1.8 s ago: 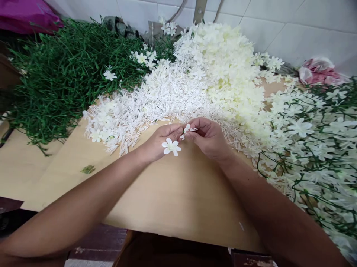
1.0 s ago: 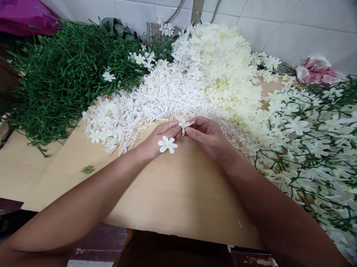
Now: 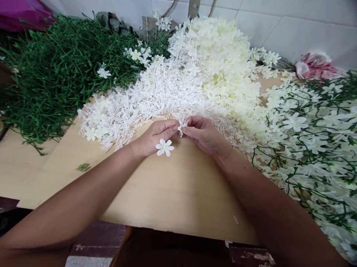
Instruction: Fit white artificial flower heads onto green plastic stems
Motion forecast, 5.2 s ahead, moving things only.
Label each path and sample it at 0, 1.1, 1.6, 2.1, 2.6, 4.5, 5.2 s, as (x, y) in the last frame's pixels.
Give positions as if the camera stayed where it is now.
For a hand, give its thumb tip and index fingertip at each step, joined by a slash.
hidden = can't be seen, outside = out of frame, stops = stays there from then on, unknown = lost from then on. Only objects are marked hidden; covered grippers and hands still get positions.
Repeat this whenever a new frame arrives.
left hand: (187, 128)/(176, 139) (186, 132)/(173, 143) (187, 129)/(178, 140) (188, 131)/(175, 142) (183, 123)/(173, 136) (183, 130)/(185, 135) (177, 120)/(180, 117)

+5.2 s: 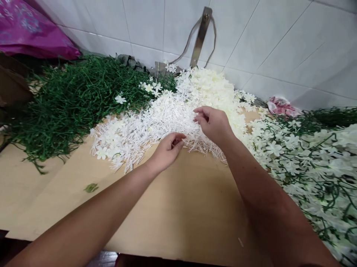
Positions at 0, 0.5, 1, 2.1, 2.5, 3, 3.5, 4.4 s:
left hand: (184, 142)/(186, 140) (183, 139)/(179, 139) (180, 139)/(175, 139) (176, 139)/(173, 141) (179, 141)/(177, 142) (181, 141)/(178, 138) (187, 142)/(179, 138) (168, 126)/(167, 128)
right hand: (197, 116)/(192, 114) (187, 134)/(192, 134) (182, 140)/(186, 139) (184, 140)/(185, 140) (183, 141)/(183, 142) (183, 140)/(188, 140) (181, 141)/(185, 141) (180, 140)/(185, 141)

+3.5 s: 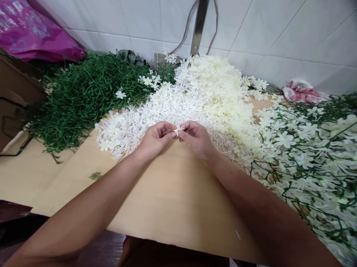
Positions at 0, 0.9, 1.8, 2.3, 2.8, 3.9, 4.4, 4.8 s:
white flower head: (178, 131) (182, 130) (188, 124) (182, 132) (181, 133) (176, 139) (175, 141) (178, 140)
green plastic stem: hidden hidden (156, 114) (167, 147) (163, 151) (163, 157) stops
left hand: (182, 133)/(175, 130) (165, 118)/(164, 120) (152, 85)/(149, 92) (185, 134)/(173, 141) (176, 132)/(173, 140) (178, 138)/(175, 144) (177, 139)/(174, 144) (180, 135)/(173, 145)
right hand: (175, 132)/(181, 133) (175, 131)/(182, 133) (188, 123)/(188, 123) (183, 134)/(184, 135) (181, 134)/(184, 135) (171, 142)/(181, 142) (170, 144)/(180, 144) (176, 141)/(177, 141)

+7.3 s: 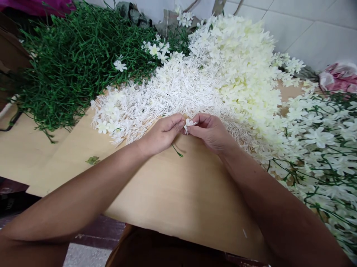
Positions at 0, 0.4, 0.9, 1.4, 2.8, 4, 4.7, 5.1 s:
white flower head: (189, 125) (190, 125) (187, 127) (193, 124) (191, 122) (189, 126) (205, 120) (199, 175)
green plastic stem: (175, 146) (176, 146) (177, 146) (175, 144) (175, 147) (176, 144) (182, 121) (185, 152)
left hand: (190, 123)/(183, 132) (189, 122)/(184, 132) (186, 121)/(180, 131) (189, 117)/(183, 131) (189, 119)/(184, 133) (189, 118)/(181, 131) (176, 116)/(175, 127) (196, 139)/(193, 146)
right hand: (183, 131)/(192, 128) (185, 130)/(194, 128) (180, 132)/(191, 129) (190, 127)/(197, 126) (188, 128)/(194, 127) (183, 127)/(192, 128) (206, 122)/(212, 125) (213, 97)/(210, 95)

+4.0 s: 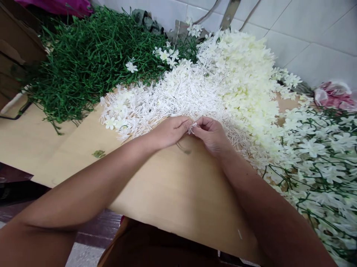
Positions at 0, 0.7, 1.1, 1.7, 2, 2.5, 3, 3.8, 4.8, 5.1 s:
white flower head: (192, 128) (208, 123) (199, 175) (209, 160) stops
green plastic stem: (179, 145) (187, 123) (187, 152) (184, 146) stops
white flower head: hidden hidden hidden hidden hidden hidden (202, 105) (197, 106) (189, 114) (199, 114)
left hand: (193, 120)/(185, 133) (183, 117)/(181, 128) (199, 140)/(195, 148) (192, 116)/(191, 117) (222, 91)/(223, 91) (234, 77)/(227, 83) (201, 104)/(200, 114) (196, 109)/(193, 111) (187, 113)/(186, 115) (188, 114)/(189, 115)
right hand: (187, 128)/(195, 130) (210, 125)/(215, 128) (216, 104)/(213, 101) (236, 96)/(237, 97) (252, 90)/(251, 89) (250, 88)/(253, 87) (206, 96)/(213, 98) (200, 107)/(204, 107) (188, 116)/(192, 119) (198, 111)/(205, 114)

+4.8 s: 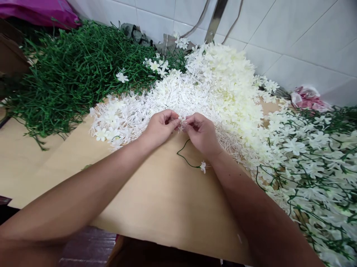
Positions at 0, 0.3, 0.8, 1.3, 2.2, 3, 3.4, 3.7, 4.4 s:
white flower head: (204, 167) (204, 167) (186, 163) (192, 159) (164, 154) (160, 155) (169, 157) (169, 154) (161, 157)
green plastic stem: (179, 154) (179, 154) (175, 156) (174, 143) (173, 135) (169, 136) (163, 147) (163, 146) (159, 148)
white flower head: (182, 121) (192, 121) (197, 120) (194, 123) (188, 124) (184, 127) (184, 127) (185, 124) (187, 129)
left hand: (180, 120)/(179, 122) (181, 122)/(182, 122) (179, 135)/(182, 137) (186, 126)/(187, 124) (187, 124)/(183, 126) (183, 128)/(180, 130) (182, 129)/(180, 130) (183, 124)/(180, 132) (184, 129)/(183, 137)
right hand: (181, 123)/(185, 126) (190, 119)/(197, 121) (197, 122)/(198, 116) (194, 125)/(196, 124) (186, 126)/(193, 125) (182, 129)/(190, 130) (181, 130)/(189, 130) (185, 126)/(188, 125) (185, 134)/(192, 132)

